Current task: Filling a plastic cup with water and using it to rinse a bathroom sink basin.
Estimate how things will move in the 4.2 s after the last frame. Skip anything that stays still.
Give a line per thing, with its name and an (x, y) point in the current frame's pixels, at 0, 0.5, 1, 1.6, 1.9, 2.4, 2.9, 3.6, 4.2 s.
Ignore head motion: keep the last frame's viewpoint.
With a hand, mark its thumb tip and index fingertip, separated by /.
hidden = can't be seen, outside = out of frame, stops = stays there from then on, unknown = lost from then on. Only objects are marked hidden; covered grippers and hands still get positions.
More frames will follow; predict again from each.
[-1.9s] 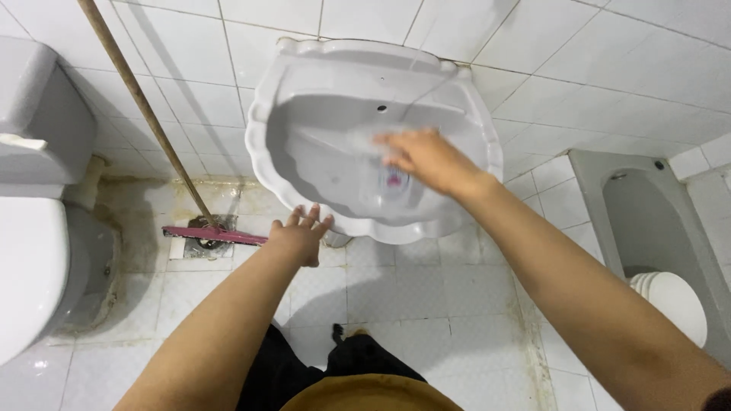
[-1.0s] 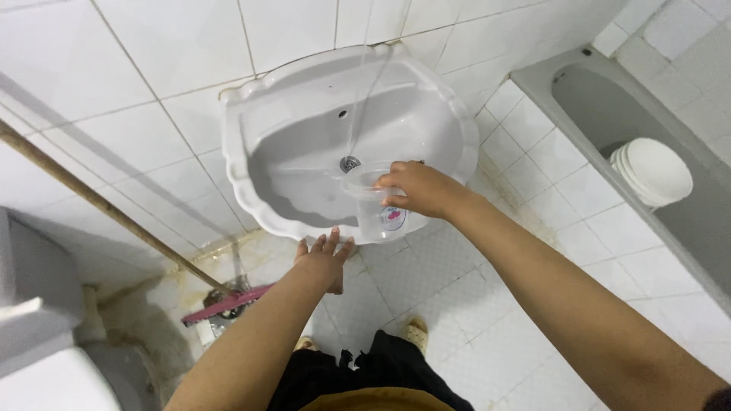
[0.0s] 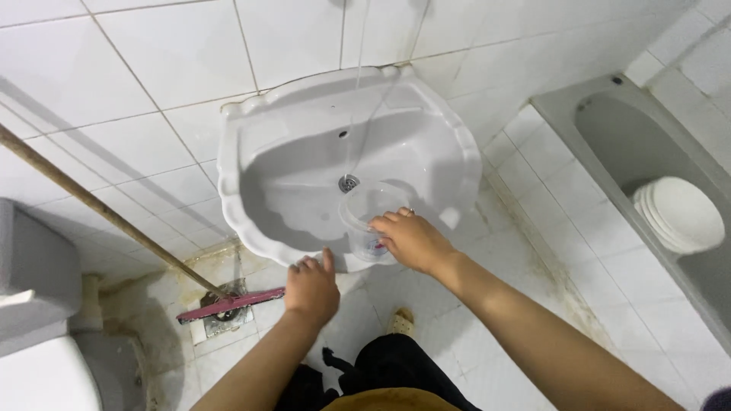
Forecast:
clear plastic cup with pink logo: (372, 223) (394, 217) (413, 203) (418, 182) (416, 173) (423, 154) (432, 98) outside outside
left hand: (325, 283)/(321, 246) (351, 273)/(341, 241) (383, 233)/(362, 228) (419, 149)/(392, 135) (434, 163)/(401, 135) (434, 155)/(384, 142) (453, 96)/(400, 60) outside outside
right hand: (384, 243)/(375, 230) (424, 242)/(403, 223) (452, 222)/(432, 211) (447, 167)/(433, 174) (446, 158)/(431, 168) (449, 139)/(431, 131) (455, 92)/(455, 72) outside outside

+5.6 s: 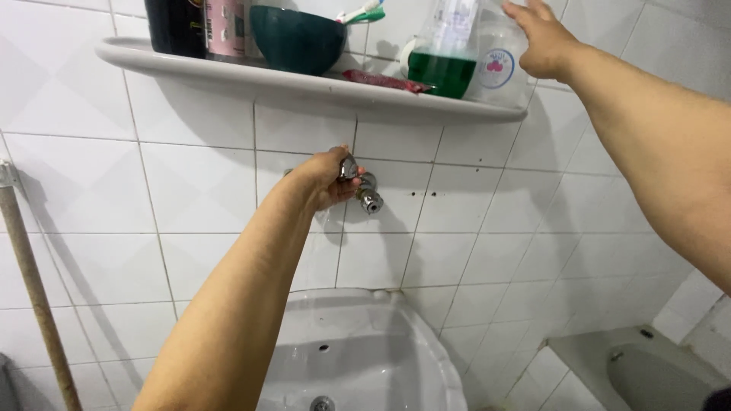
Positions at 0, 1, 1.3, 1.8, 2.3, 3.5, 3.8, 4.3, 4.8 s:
clear plastic cup with pink logo: (498, 63) (489, 103) hidden hidden hidden hidden hidden hidden hidden
chrome faucet handle: (347, 169) (342, 183) (342, 183) (342, 183) (342, 183) (342, 183) (342, 183) hidden hidden
left hand: (345, 145)/(355, 163) (322, 186)/(350, 192) (320, 257)/(333, 252) (332, 277)/(342, 271) (337, 276)/(347, 268) (371, 295)/(386, 302) outside/(325, 407) outside outside

